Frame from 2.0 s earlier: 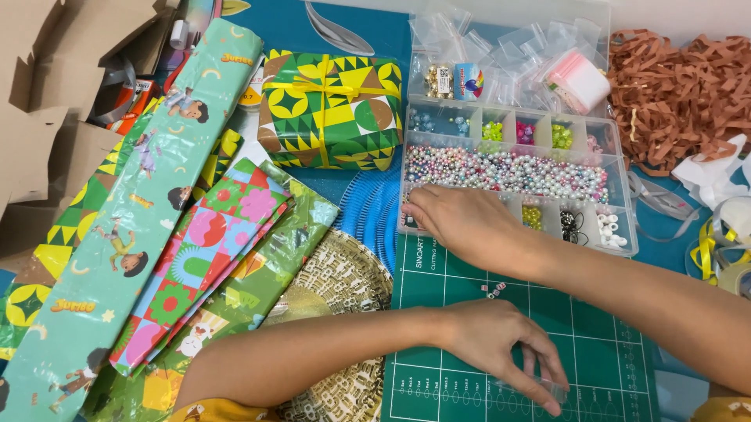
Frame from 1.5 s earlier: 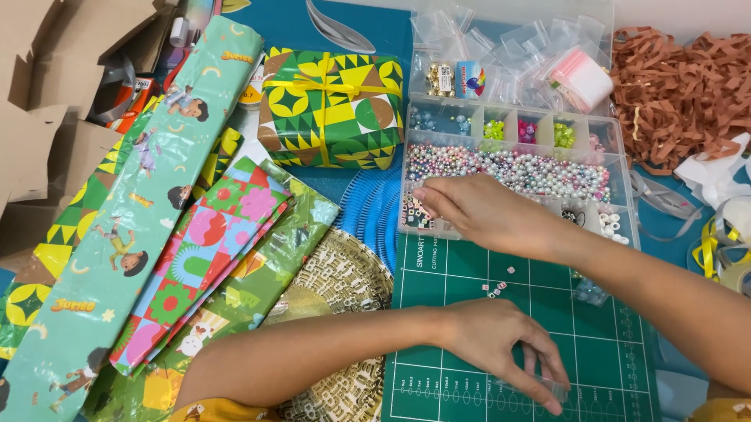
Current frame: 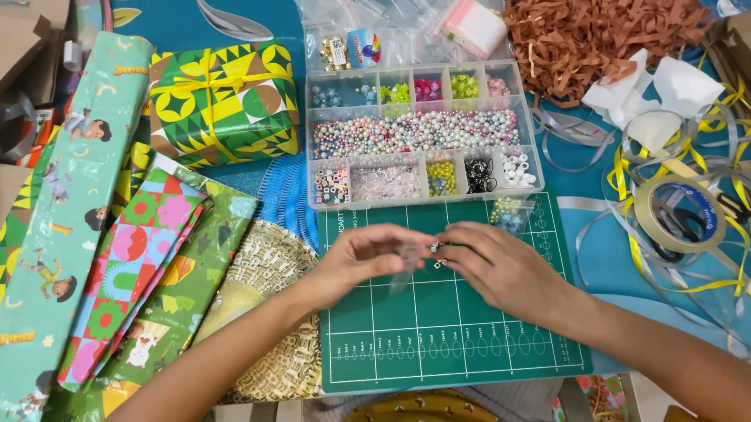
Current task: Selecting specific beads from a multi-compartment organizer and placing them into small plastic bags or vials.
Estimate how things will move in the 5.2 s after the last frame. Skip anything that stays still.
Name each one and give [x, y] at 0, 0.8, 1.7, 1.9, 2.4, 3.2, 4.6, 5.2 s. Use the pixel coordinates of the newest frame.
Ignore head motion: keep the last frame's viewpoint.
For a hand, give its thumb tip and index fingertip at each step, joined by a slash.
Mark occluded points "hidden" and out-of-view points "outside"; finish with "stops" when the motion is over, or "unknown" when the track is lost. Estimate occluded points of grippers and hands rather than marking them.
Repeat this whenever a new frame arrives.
small clear zip bag: [405, 267] [398, 263] [413, 263] [412, 262] [414, 265] [417, 274] [397, 255] [422, 278]
left hand: [408, 264]/[429, 238] [408, 272]/[418, 247] [415, 288]/[427, 249] [415, 284]/[426, 246] [416, 290]/[427, 248] [421, 297]/[432, 259] [393, 242]/[416, 227] [422, 294]/[438, 272]
right hand: [451, 261]/[440, 249] [422, 247]/[420, 244] [462, 226]/[442, 218] [448, 245]/[436, 222] [454, 250]/[441, 233] [447, 284]/[448, 260] [449, 255]/[439, 248] [456, 272]/[471, 263]

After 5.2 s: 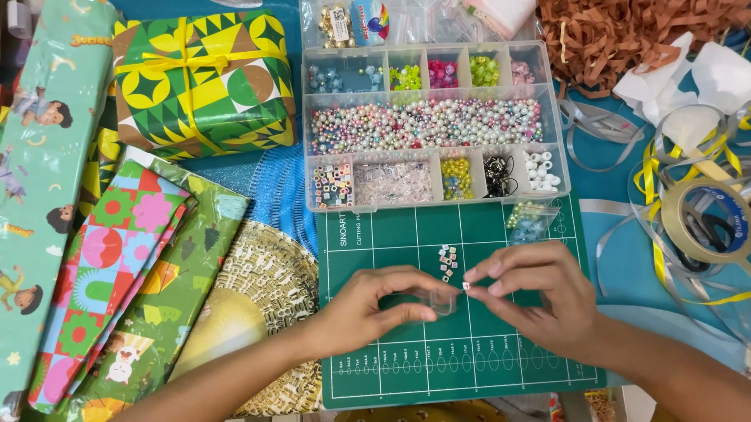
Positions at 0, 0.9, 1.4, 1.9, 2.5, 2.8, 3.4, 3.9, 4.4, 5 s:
small clear zip bag: [437, 300] [410, 281] [435, 299] [427, 302] [378, 255] [386, 266] [416, 302] [399, 276] [401, 280] [430, 296]
left hand: [437, 319]/[454, 293] [404, 265]/[432, 249] [433, 313]/[453, 290] [429, 310]/[450, 291] [367, 240]/[399, 222] [378, 251]/[406, 233] [421, 303]/[438, 288] [390, 261]/[422, 248] [395, 262]/[428, 251] [429, 308]/[447, 284]
right hand: [475, 295]/[496, 290] [470, 263]/[448, 248] [475, 291]/[471, 261] [471, 284]/[452, 267] [414, 317]/[380, 283] [424, 309]/[397, 274] [490, 312]/[436, 294] [462, 265]/[438, 245] [453, 263]/[448, 252] [468, 276]/[464, 269]

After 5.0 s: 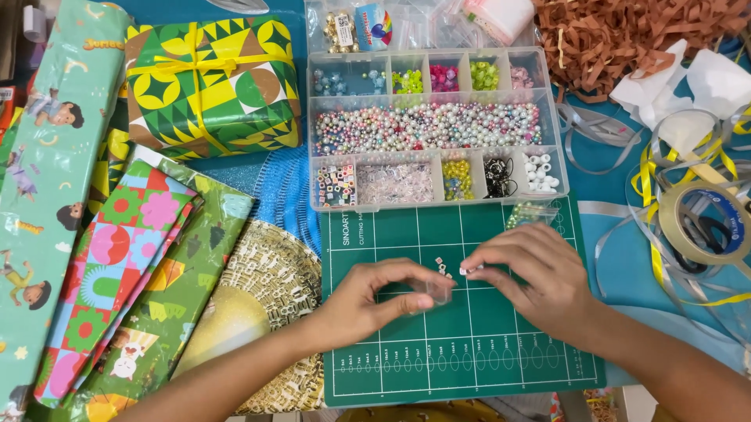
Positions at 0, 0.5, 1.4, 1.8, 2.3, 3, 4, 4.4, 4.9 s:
small clear zip bag: [434, 292] [435, 297] [436, 296] [406, 274] [410, 278] [432, 293] [439, 298] [432, 297] [438, 295]
bunch of cube letter beads: [444, 268] [444, 268] [444, 268] [403, 286] [407, 291] hidden hidden hidden hidden
left hand: [433, 303]/[450, 281] [436, 312]/[452, 289] [433, 313]/[451, 288] [400, 256]/[430, 246] [410, 267]/[435, 252] [438, 308]/[453, 284] stops
right hand: [471, 274]/[467, 266] [467, 298]/[461, 286] [472, 288]/[452, 280] [442, 289]/[434, 273] [451, 277]/[441, 274] [463, 299]/[452, 284] [466, 308]/[460, 298] [468, 314]/[448, 309] [453, 308]/[450, 294]

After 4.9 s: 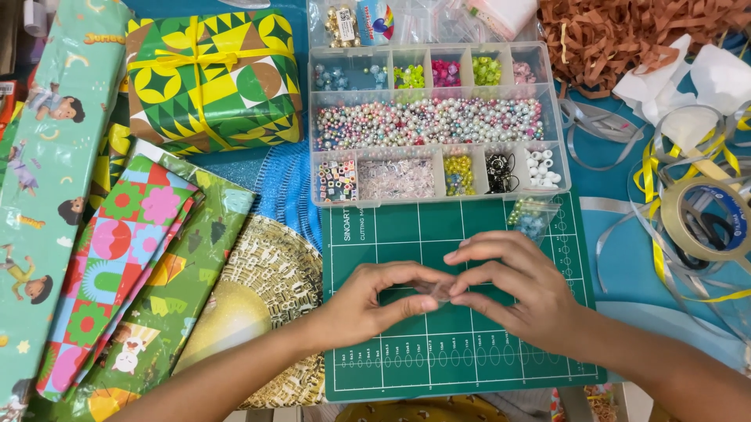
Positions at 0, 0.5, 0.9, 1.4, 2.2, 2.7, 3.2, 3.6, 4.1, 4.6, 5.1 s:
small clear zip bag: [439, 291] [477, 257] [501, 231] stops
small clear zip bag: hidden hidden hidden hidden hidden hidden [554, 79] [495, 296] [477, 292] [473, 291] [459, 270]
bunch of cube letter beads: hidden [469, 264] [497, 241] stops
left hand: [437, 306]/[455, 281] [440, 306]/[457, 274] [441, 322]/[464, 313] [414, 284]/[436, 263] [421, 1]/outside outside [546, 79]/[547, 71] [499, 309]/[485, 303] [474, 300]/[494, 248] [469, 302]/[491, 260] [455, 272]/[470, 237]
right hand: [454, 303]/[451, 288] [514, 250]/[512, 247] [524, 225]/[532, 216] [527, 210]/[535, 205] [474, 342]/[468, 346] [475, 345]/[465, 343] [522, 291]/[533, 271] [490, 292]/[480, 286] [476, 293]/[460, 287] [475, 288]/[454, 271] [474, 290]/[481, 289]

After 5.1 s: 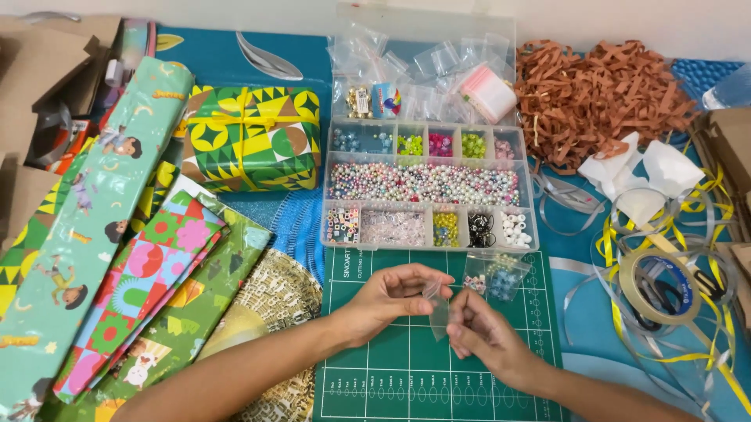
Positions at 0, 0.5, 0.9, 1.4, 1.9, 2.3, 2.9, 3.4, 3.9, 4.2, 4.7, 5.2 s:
small clear zip bag: [437, 308] [445, 308] [457, 326] [455, 321] [451, 320] [443, 304] [442, 304] [439, 299] stops
left hand: [431, 308]/[447, 281] [445, 329]/[453, 297] [454, 348]/[466, 313] [457, 339]/[471, 314] [452, 342]/[469, 314] [438, 315]/[458, 296] [439, 316]/[457, 295] [435, 310]/[454, 290] [435, 304]/[454, 287] [436, 303]/[457, 281] [435, 298]/[455, 280] [436, 296]/[456, 279]
right hand: [449, 328]/[456, 328] [468, 380]/[461, 363] [457, 355]/[462, 335] [453, 341]/[454, 327] [463, 344]/[456, 328] [470, 179]/[462, 171] [435, 149]/[444, 160] [465, 144]/[470, 140] [480, 187]/[475, 179] [506, 165]/[506, 158] [521, 184]/[516, 180] [492, 176]/[494, 170]

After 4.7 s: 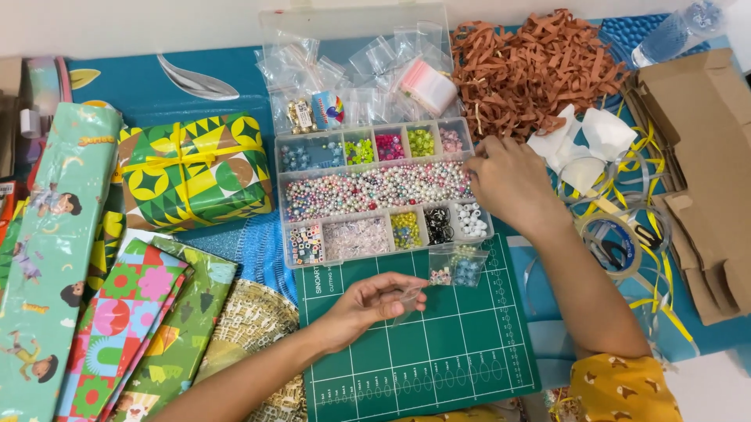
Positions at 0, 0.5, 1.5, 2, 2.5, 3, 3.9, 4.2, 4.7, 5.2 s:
small pink pearl bead: hidden hidden hidden hidden [423, 261] [414, 298] hidden hidden hidden hidden
right hand: [473, 175]/[468, 170] [443, 175]/[443, 170] [448, 182]/[430, 176] [426, 180]/[435, 173] [420, 264]/[420, 258] [414, 295]/[409, 292] [420, 282]/[408, 281] [393, 221]/[382, 215] [308, 191]/[292, 198] [349, 212]/[345, 207]

